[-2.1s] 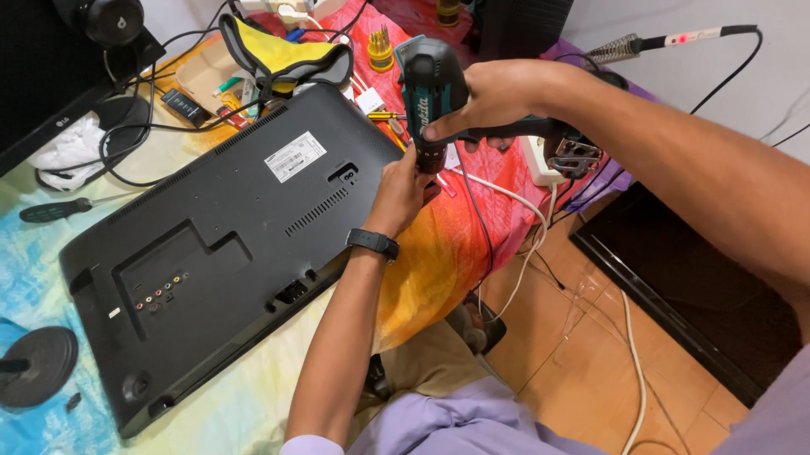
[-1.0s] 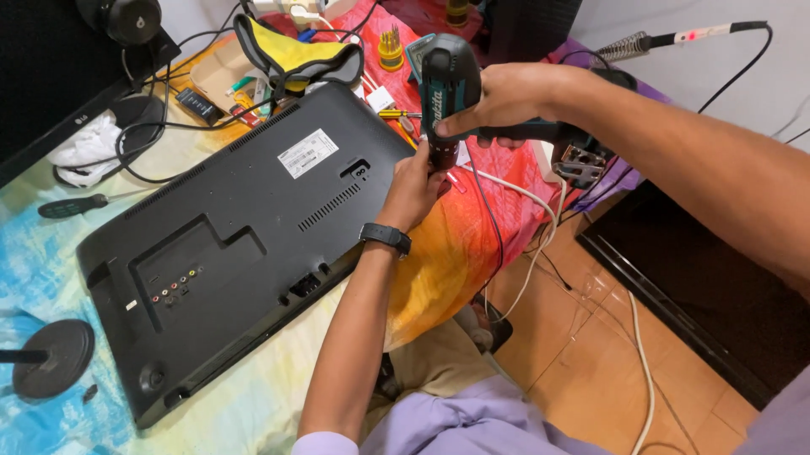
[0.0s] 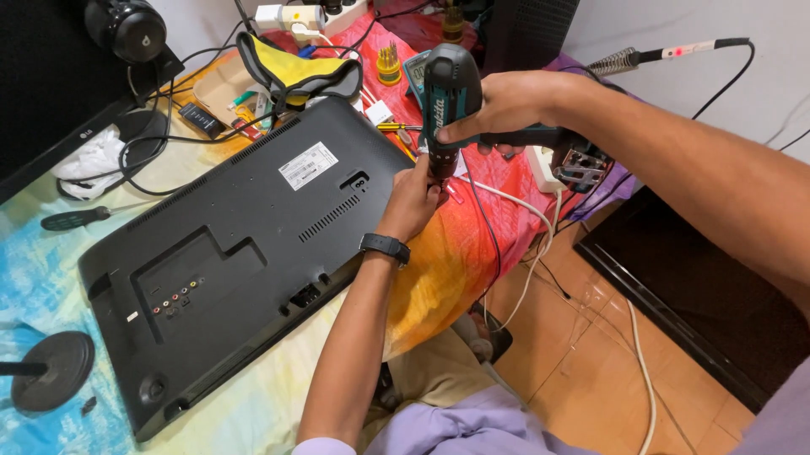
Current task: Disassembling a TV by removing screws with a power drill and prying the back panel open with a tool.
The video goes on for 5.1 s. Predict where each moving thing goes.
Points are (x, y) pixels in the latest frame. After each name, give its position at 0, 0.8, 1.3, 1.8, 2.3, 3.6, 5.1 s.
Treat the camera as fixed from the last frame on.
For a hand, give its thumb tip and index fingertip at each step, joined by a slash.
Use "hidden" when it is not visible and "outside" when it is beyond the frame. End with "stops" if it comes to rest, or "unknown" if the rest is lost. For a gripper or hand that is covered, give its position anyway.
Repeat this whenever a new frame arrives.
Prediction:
teal and black Makita cordless drill: (473, 114) (408, 93) (96, 288) (262, 138) (400, 96) (366, 121) (389, 14)
left hand: (428, 188)/(435, 175) (328, 176)/(321, 170) (111, 388)/(109, 376) (252, 214)/(256, 205) (353, 165)/(354, 177) (335, 184)/(341, 190) (333, 141)/(316, 130)
right hand: (440, 139)/(461, 143) (363, 103)/(355, 102) (71, 332)/(136, 321) (224, 160)/(243, 167) (353, 112)/(354, 115) (322, 145)/(334, 139) outside/(366, 8)

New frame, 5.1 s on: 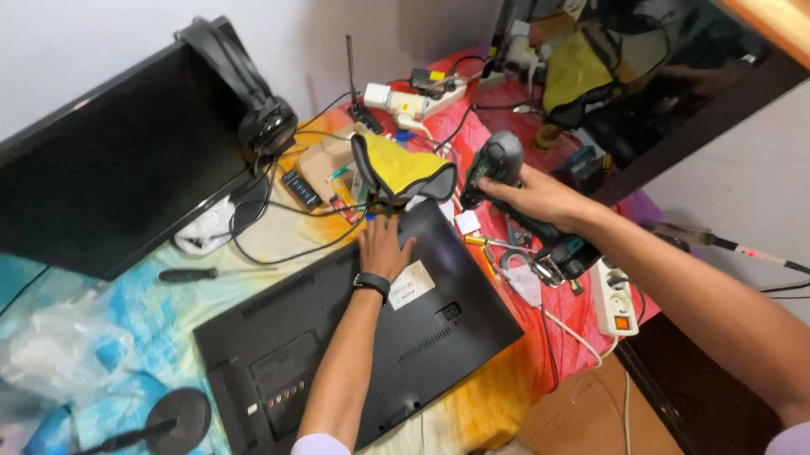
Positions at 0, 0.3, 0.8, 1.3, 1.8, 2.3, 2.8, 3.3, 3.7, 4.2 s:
teal and black Makita cordless drill: (513, 202) (527, 200) (536, 197) (472, 219) (348, 291) (266, 372) (240, 440) (397, 374) (470, 351) (470, 344)
left hand: (414, 240)/(398, 224) (424, 212)/(423, 200) (396, 213)/(408, 210) (307, 289)/(283, 283) (265, 412)/(242, 410) (255, 442)/(251, 441) (245, 447)/(237, 447) outside outside outside
right hand: (480, 179)/(490, 183) (495, 180)/(503, 188) (504, 178)/(511, 192) (441, 213)/(455, 225) (316, 312)/(343, 317) (246, 395)/(274, 399) outside/(195, 418) (411, 387)/(363, 336) (488, 353)/(441, 327) (495, 349)/(441, 321)

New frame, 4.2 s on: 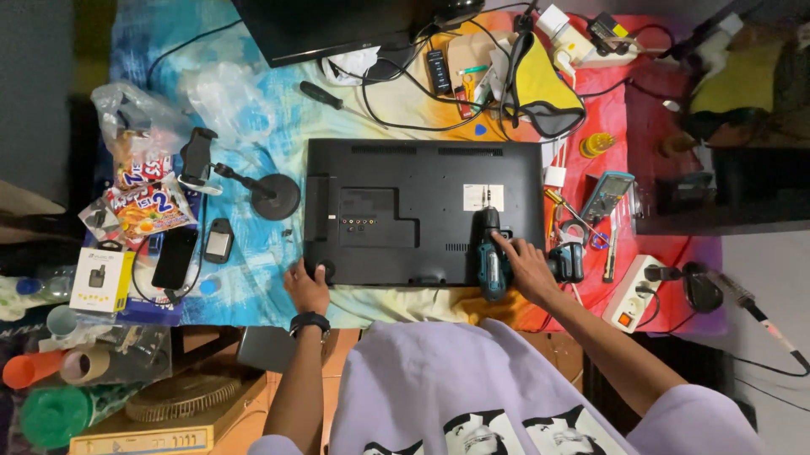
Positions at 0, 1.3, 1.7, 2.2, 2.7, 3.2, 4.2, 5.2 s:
teal and black Makita cordless drill: (506, 262) (447, 263) (322, 269) (292, 160) (313, 90) (282, 100) (286, 92) (286, 92)
left hand: (320, 267)/(301, 260) (324, 268)/(303, 260) (248, 241)/(292, 237) (303, 134)/(298, 128) (302, 112)/(307, 74) (289, 107)/(286, 78) (293, 103)/(278, 62) (334, 286)/(308, 234)
right hand: (520, 277)/(496, 233) (455, 290)/(432, 235) (315, 290)/(311, 228) (289, 197)/(290, 133) (305, 68)/(331, 84) (278, 65)/(302, 90) (415, 236)/(422, 233) (516, 266)/(543, 270)

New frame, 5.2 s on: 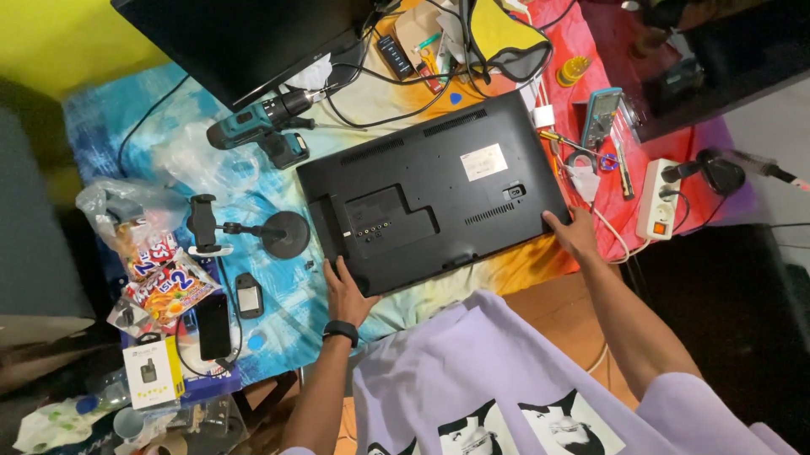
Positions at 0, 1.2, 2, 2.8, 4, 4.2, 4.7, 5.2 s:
left hand: (379, 295)/(336, 255) (392, 291)/(339, 260) (358, 271)/(332, 288) (360, 265)/(334, 288) (537, 235)/(562, 203) (533, 240)/(550, 192) (529, 232)/(539, 200) (547, 222)/(534, 197)
right hand: (543, 213)/(569, 207) (538, 209)/(564, 211) (541, 196)/(568, 205) (540, 206)/(565, 200) (587, 205)/(599, 195) (562, 192)/(565, 184) (493, 128)/(496, 124) (459, 94)/(457, 91)

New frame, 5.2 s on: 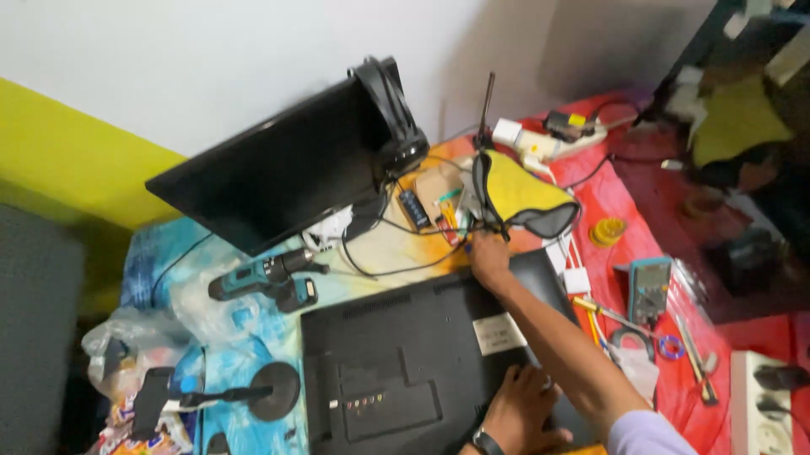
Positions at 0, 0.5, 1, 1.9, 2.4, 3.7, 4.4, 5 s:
black flat TV with white label: (437, 367) (437, 367) (437, 367) (441, 384) (432, 372) (434, 389) (456, 418) (481, 423)
small blue pry pick: (467, 246) (486, 254) (617, 419) (548, 454) (557, 442) (610, 435) (601, 426) (594, 401)
left hand: (573, 436)/(559, 390) (553, 443)/(557, 376) outside/(527, 399) outside/(428, 430) (548, 444)/(551, 384) outside/(557, 401) outside/(558, 447) outside/(581, 439)
right hand: (480, 245)/(478, 241) (484, 260)/(487, 248) (617, 423)/(618, 417) outside/(555, 444) (563, 443)/(560, 434) (617, 435)/(613, 424) (603, 424)/(597, 411) (598, 397)/(591, 385)

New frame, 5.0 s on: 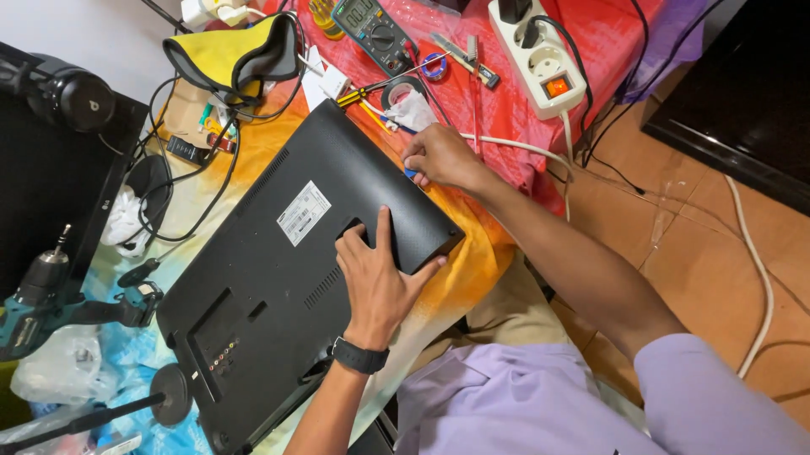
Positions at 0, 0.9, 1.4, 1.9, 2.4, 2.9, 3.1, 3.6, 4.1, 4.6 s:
small blue pry pick: (410, 172) (405, 159) (371, 125) (370, 122) (365, 116) (353, 105) (352, 102) (344, 93) stops
left hand: (447, 262)/(386, 210) (350, 123)/(307, 111) (343, 121)/(307, 113) (333, 116)/(306, 113) stops
right hand: (406, 164)/(400, 160) (406, 165)/(404, 154) (370, 130)/(367, 128) (375, 133)/(383, 121) (366, 115)/(373, 107) (354, 102)/(359, 101) (356, 99)/(358, 97) (347, 86)/(350, 81) (341, 91)/(338, 83) (343, 88)/(344, 89)

